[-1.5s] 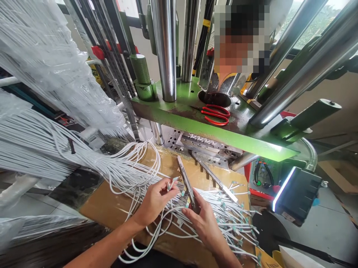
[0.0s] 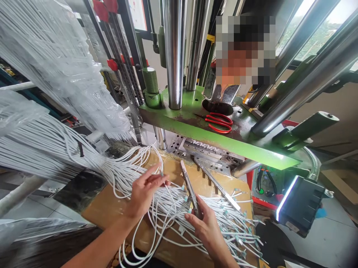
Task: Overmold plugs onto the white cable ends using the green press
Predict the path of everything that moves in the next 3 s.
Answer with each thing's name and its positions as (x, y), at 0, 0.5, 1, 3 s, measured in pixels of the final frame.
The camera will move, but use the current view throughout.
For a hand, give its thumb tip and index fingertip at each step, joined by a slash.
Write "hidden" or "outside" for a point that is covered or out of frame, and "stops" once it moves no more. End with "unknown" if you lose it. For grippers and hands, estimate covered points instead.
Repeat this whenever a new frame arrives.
small bunch of white cables: (159, 199) (161, 194) (162, 194) (195, 168)
left hand: (164, 177)/(163, 165) (177, 177)/(180, 179) (178, 178)/(180, 179) (197, 146)/(198, 147)
right hand: (186, 211)/(188, 197) (186, 211)/(189, 195) (187, 211)/(189, 194) (210, 155)/(205, 147)

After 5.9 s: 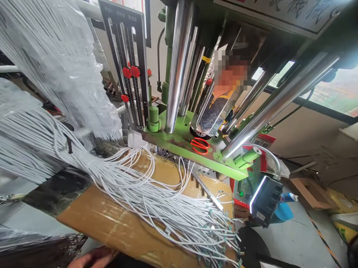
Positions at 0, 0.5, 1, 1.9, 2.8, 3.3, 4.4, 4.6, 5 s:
steel connector holder bar: (208, 191) (208, 191) (208, 191) (208, 191) (206, 188) (198, 201) (199, 205) stops
small bunch of white cables: hidden hidden (165, 205) (168, 250) (158, 238) (175, 236) (171, 219) (173, 220) (174, 220)

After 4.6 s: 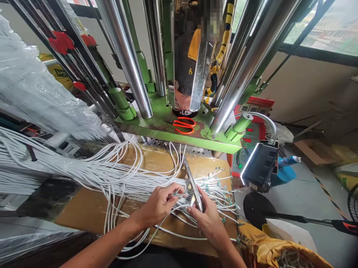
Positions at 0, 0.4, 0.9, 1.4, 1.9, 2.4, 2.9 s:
left hand: (179, 195)/(184, 195) (182, 197)/(189, 196) (182, 195)/(188, 192) (179, 183)/(182, 183) (179, 183)/(186, 184) (182, 180)/(187, 179) (178, 172)/(180, 171)

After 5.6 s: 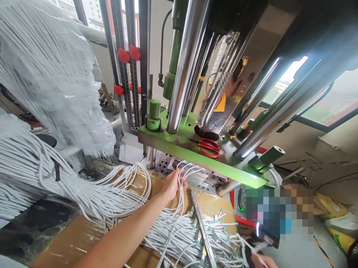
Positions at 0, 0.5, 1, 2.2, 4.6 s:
small bunch of white cables: (181, 180) (182, 180) (179, 177) (186, 229) outside
left hand: (180, 168)/(184, 170) (183, 171)/(185, 172) (182, 167)/(184, 170) (194, 232)/(188, 240) (117, 150)/(120, 151)
right hand: (245, 235)/(237, 240) (224, 204)/(219, 203) unknown

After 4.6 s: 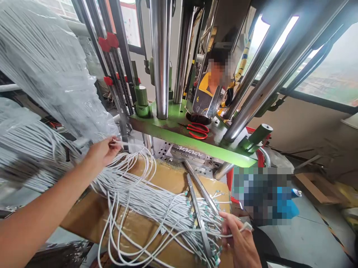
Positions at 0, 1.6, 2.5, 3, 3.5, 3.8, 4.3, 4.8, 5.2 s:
small bunch of white cables: (168, 231) (171, 221) (169, 234) (173, 238) (175, 238) (176, 242) (178, 243) (176, 240) (172, 237)
left hand: (117, 138)/(119, 138) (185, 224)/(184, 230) (187, 230)/(194, 226) (193, 240)/(196, 231) (195, 243)/(195, 241) (196, 247)/(196, 248) (199, 250)/(202, 247) (193, 243)/(195, 239) (188, 240)/(180, 225)

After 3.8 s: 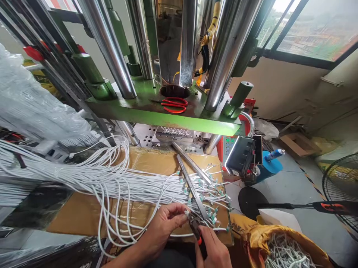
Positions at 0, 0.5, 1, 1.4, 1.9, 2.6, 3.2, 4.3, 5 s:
small bunch of white cables: (171, 216) (172, 216) (170, 214) (165, 213) (167, 214) (167, 213) (167, 214) (168, 216) (167, 210)
red and black handled cutting pliers: (197, 234) (199, 234) (195, 234) (193, 231) (194, 232) (196, 232) (195, 235) (196, 233) (190, 235)
left hand: (189, 215)/(190, 216) (192, 217)/(196, 214) (186, 212)/(188, 209) (181, 211)/(174, 201) (182, 213)/(178, 207) (184, 212)/(185, 212) (180, 213)/(187, 213) (185, 217)/(186, 222) (177, 196)/(182, 198)
right hand: (198, 239)/(194, 232) (204, 241)/(202, 213) (192, 237)/(189, 221) (196, 237)/(194, 210) (199, 243)/(198, 210) (197, 238)/(193, 217) (196, 251)/(190, 220) (199, 240)/(196, 214) (186, 243)/(183, 228)

